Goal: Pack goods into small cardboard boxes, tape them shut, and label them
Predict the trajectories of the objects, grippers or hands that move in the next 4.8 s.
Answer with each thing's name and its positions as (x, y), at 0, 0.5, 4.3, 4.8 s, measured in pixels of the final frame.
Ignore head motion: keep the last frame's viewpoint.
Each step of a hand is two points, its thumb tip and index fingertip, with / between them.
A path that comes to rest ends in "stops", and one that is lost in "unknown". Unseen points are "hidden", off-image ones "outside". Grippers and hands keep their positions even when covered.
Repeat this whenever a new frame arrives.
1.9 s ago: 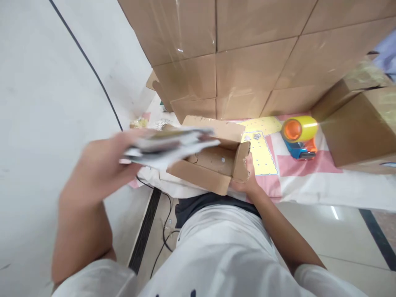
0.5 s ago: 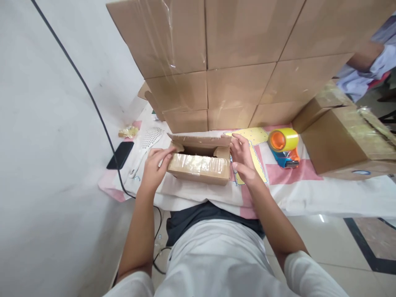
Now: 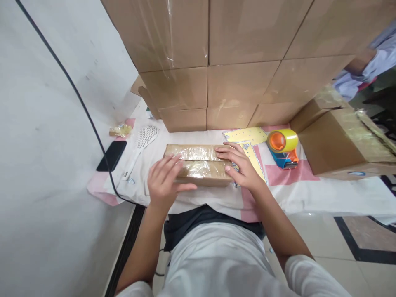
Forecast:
small cardboard box: (198, 164) (192, 152) (187, 153) (187, 153)
tape dispenser with yellow roll: (283, 148) (283, 148) (260, 176) (289, 152)
left hand: (195, 180)/(184, 163) (194, 165)/(192, 148) (233, 207)/(233, 211) (234, 200)/(229, 204)
right hand: (223, 167)/(216, 159) (290, 142)/(303, 134) (296, 157)/(273, 157) (331, 135)/(304, 139)

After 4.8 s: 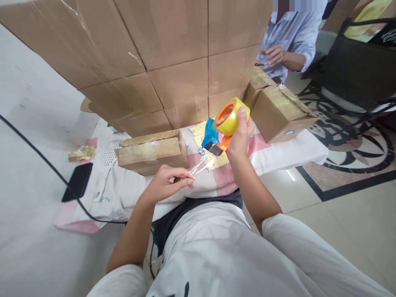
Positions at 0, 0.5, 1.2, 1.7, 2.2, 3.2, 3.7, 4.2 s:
tape dispenser with yellow roll: (225, 127) (208, 150) (216, 160) (210, 156) (213, 152) (228, 131) (232, 126) (231, 123)
strip of clear tape: (201, 164) (201, 171) (200, 181) (200, 179) (204, 175) (200, 168) (199, 166) (194, 162)
left hand: (194, 179)/(193, 184) (204, 168)/(197, 175) (200, 179)/(196, 179) (199, 176)/(196, 183) (203, 167)/(200, 177) (205, 169)/(199, 164) (204, 169)/(200, 166) (201, 169)/(198, 166)
right hand: (243, 106)/(231, 114) (220, 122)/(208, 132) (236, 146)/(206, 147) (196, 185)/(199, 160) (214, 165)/(210, 148) unknown

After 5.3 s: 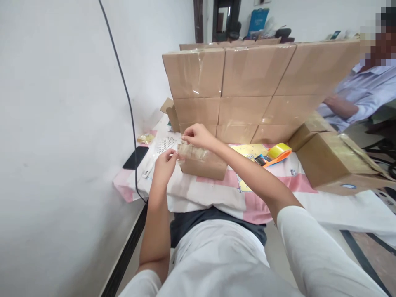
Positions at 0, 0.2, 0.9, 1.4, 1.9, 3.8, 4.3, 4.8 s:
left hand: (179, 152)/(179, 157) (176, 148)/(176, 153) (177, 149)/(175, 149) (177, 151)/(176, 151) (178, 153)/(174, 155) (189, 174)/(184, 162) (189, 175)/(184, 161) (182, 170)/(171, 159)
right hand: (182, 138)/(185, 144) (181, 134)/(183, 139) (186, 136)/(188, 140) (186, 138)/(186, 141) (186, 140)/(187, 135) unknown

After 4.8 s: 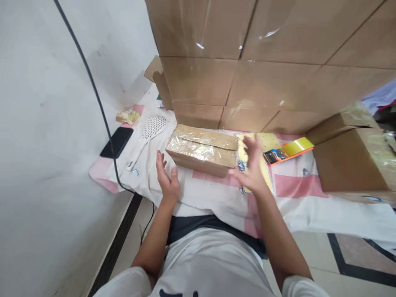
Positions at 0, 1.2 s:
small cardboard box: (203, 150) outside
left hand: (175, 169)/(161, 153) (206, 166)/(205, 156)
right hand: (225, 170)/(253, 136) (365, 239)/outside

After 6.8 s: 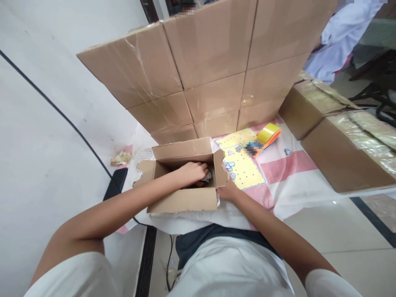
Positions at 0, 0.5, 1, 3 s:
small white packet: (203, 177) (203, 176) (189, 176) hidden
left hand: (201, 182)/(203, 175) (203, 182)/(204, 174) (139, 202)/(126, 172) (256, 158)/(252, 168)

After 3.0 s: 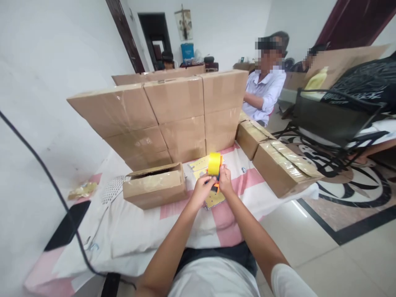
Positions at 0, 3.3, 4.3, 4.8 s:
tape dispenser with yellow roll: hidden (217, 185) hidden (226, 164)
strip of clear tape: hidden hidden (206, 203) (178, 212)
left hand: (217, 175)/(216, 183) (239, 233)/(245, 233) (208, 208)/(215, 196) (182, 216)/(189, 222)

